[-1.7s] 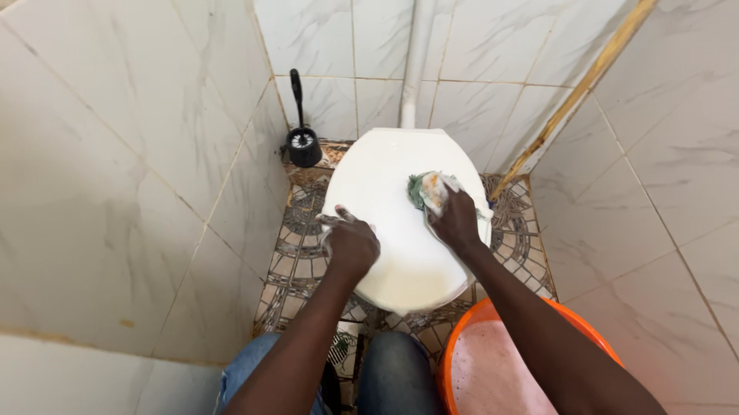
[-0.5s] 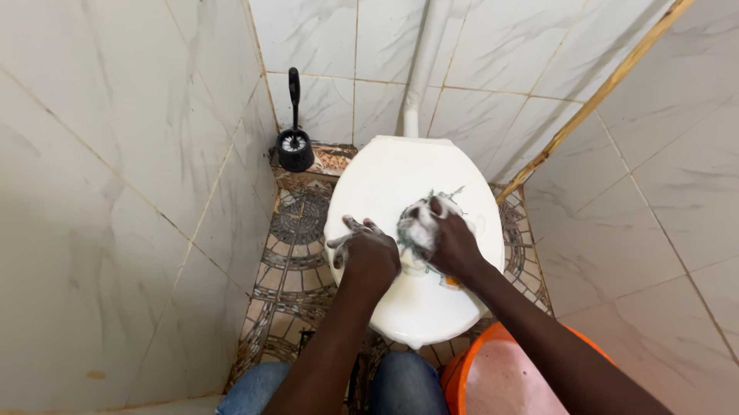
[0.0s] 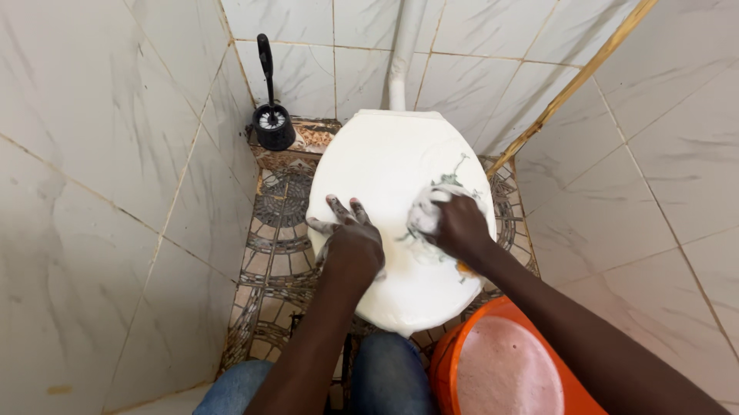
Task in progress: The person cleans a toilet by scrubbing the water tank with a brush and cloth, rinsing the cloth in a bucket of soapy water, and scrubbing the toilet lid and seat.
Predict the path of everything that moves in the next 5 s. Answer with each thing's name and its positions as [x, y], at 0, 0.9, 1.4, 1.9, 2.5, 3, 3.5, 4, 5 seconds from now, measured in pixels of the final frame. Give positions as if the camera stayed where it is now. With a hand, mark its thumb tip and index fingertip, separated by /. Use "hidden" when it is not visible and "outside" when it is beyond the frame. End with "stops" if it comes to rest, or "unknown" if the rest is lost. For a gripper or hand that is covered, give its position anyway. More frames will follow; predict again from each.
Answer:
green and orange scrubbing cloth: [436, 219] [479, 240] [449, 266] [435, 188] [468, 210] [453, 229] [356, 189] [356, 122] [362, 106]
left hand: [386, 276]/[350, 198] [384, 307]/[360, 213] [386, 308]/[369, 212] [387, 274]/[372, 234] [391, 285]/[365, 228] [396, 315]/[375, 214] [375, 226]/[369, 224] [365, 141]/[336, 121] [356, 110]/[341, 109]
right hand: [416, 221]/[428, 208] [475, 226]/[501, 213] [441, 274]/[447, 258] [429, 209]/[428, 193] [438, 212]/[459, 215] [423, 233]/[440, 220] [387, 196]/[379, 183] [435, 183]/[457, 163] [446, 161]/[476, 170]

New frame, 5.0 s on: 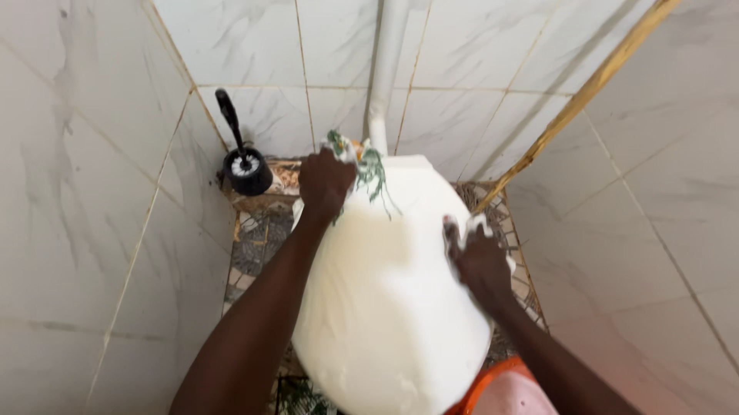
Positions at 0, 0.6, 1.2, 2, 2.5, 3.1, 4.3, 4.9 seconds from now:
green and orange scrubbing cloth: [353, 161] [300, 208] [305, 313] [470, 355] [535, 397] outside hidden hidden
left hand: [348, 167]/[331, 165] [301, 235]/[293, 237] [339, 345]/[327, 346] [472, 387]/[452, 352] outside/[513, 377] outside unknown
right hand: [449, 226]/[481, 229] [459, 218]/[473, 225] [437, 266]/[459, 267] [464, 321]/[470, 296] outside/[537, 385] outside unknown

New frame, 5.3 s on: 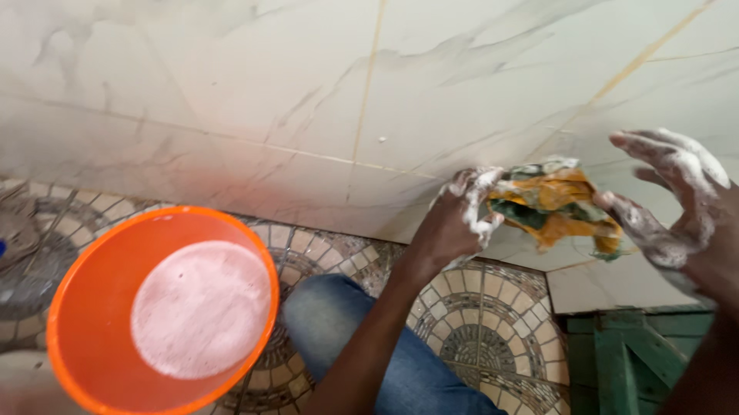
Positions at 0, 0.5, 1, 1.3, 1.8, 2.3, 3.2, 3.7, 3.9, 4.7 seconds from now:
green and orange scrubbing cloth: [550, 207] [509, 221] [509, 221] hidden hidden hidden hidden hidden hidden hidden
black hand scrub brush with white bristles: hidden hidden hidden hidden hidden [157, 308] [49, 300] outside outside outside
left hand: [497, 211]/[492, 162] [177, 289]/[171, 274] [187, 316]/[183, 310] [209, 327]/[204, 323] [221, 344]/[212, 340] [160, 311]/[160, 315] outside outside outside outside
right hand: [588, 205]/[612, 150] [170, 249]/[172, 224] [108, 294]/[117, 283] [120, 275]/[135, 267] [144, 278]/[159, 273] [140, 271]/[158, 258] [23, 323]/[17, 316] outside outside outside

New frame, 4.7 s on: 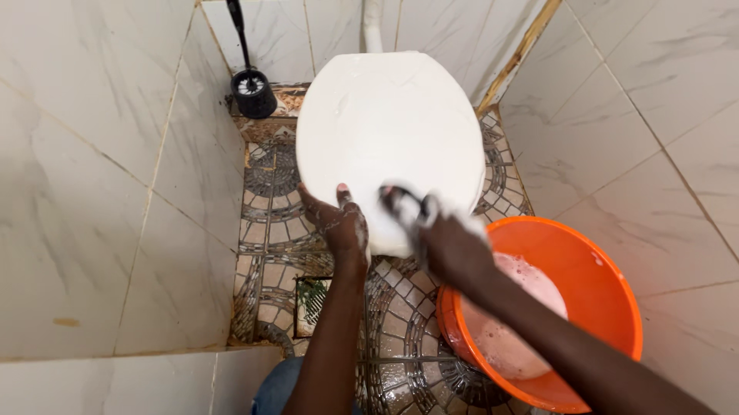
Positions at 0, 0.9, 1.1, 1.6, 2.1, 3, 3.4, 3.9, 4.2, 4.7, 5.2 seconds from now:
black hand scrub brush with white bristles: [409, 214] [425, 197] [480, 172] [406, 230] [409, 174] [493, 128] [454, 156] [388, 113] [354, 150] [411, 94] [460, 112]
left hand: [344, 188]/[294, 187] [353, 201]/[332, 208] [351, 196]/[349, 207] [336, 189]/[353, 203] [321, 186]/[353, 198] [352, 188]/[298, 179] [349, 191]/[298, 176] [322, 184]/[297, 176] [315, 180]/[299, 174] [304, 175]/[304, 172] [294, 173]/[308, 172]
right hand: [442, 180]/[452, 200] [438, 205]/[436, 186] [465, 199]/[479, 199] [446, 207]/[452, 210] [404, 192]/[401, 173] [483, 152]/[493, 146] [450, 185]/[460, 196] [383, 149]/[388, 148] [367, 154]/[358, 147] [401, 123]/[405, 108] [443, 138]/[455, 141]

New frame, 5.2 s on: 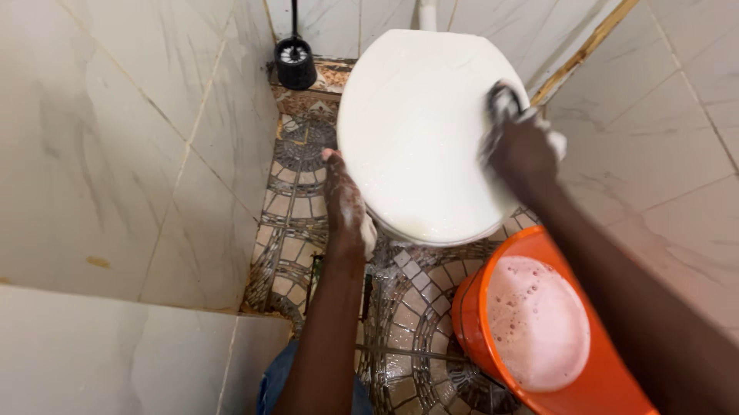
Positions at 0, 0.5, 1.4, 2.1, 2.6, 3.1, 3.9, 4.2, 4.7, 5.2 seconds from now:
black hand scrub brush with white bristles: [506, 113] [468, 214] [534, 203] [540, 203] [508, 237] [421, 254] [370, 210] [384, 226] [353, 165] [329, 142]
left hand: [325, 157]/[338, 158] [339, 163]/[345, 155] [408, 182]/[327, 153] [415, 183]/[327, 154] [415, 183]/[327, 154] [413, 185]/[328, 159] [363, 167]/[342, 188] [363, 182]/[347, 209] [356, 148]/[311, 138] [337, 139]/[309, 125]
right hand: [484, 139]/[495, 144] [466, 246]/[470, 238] [505, 216]/[545, 205] [522, 215]/[547, 209] [482, 247]/[499, 247] [415, 283]/[426, 229] [391, 260]/[371, 206] [428, 150]/[439, 114] [433, 149]/[449, 108] [442, 138]/[455, 97]

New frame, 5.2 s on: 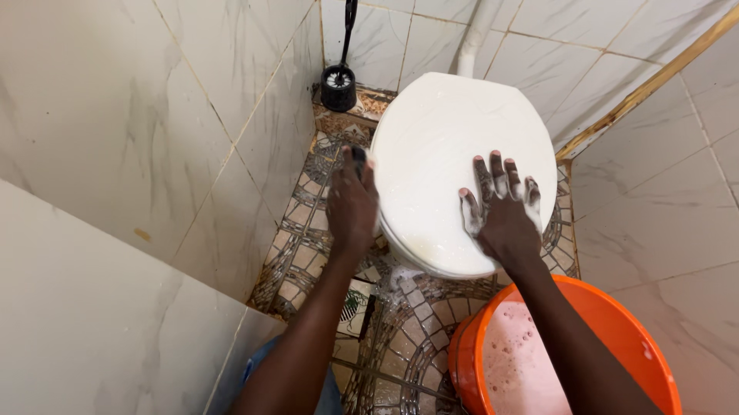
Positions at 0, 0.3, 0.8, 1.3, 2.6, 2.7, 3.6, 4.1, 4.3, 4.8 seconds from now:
black hand scrub brush with white bristles: [359, 175] [361, 187] [376, 193] [404, 119] [509, 124] [527, 140] [503, 113] [523, 142] [481, 87] [449, 106]
left hand: [367, 174]/[343, 157] [370, 182]/[343, 155] [390, 198]/[375, 164] [418, 124]/[416, 89] [507, 131]/[535, 105] [518, 150]/[541, 125] [499, 122]/[535, 118] [512, 134]/[554, 125] [492, 99]/[521, 80] [453, 130]/[474, 91]
right hand: [465, 192]/[482, 156] [464, 191]/[483, 155] [460, 196]/[481, 158] [490, 176]/[526, 158] [503, 175]/[538, 166] [500, 177]/[533, 168] [489, 194]/[513, 200] [490, 198]/[513, 200] [489, 197]/[509, 204] [492, 199]/[510, 205]

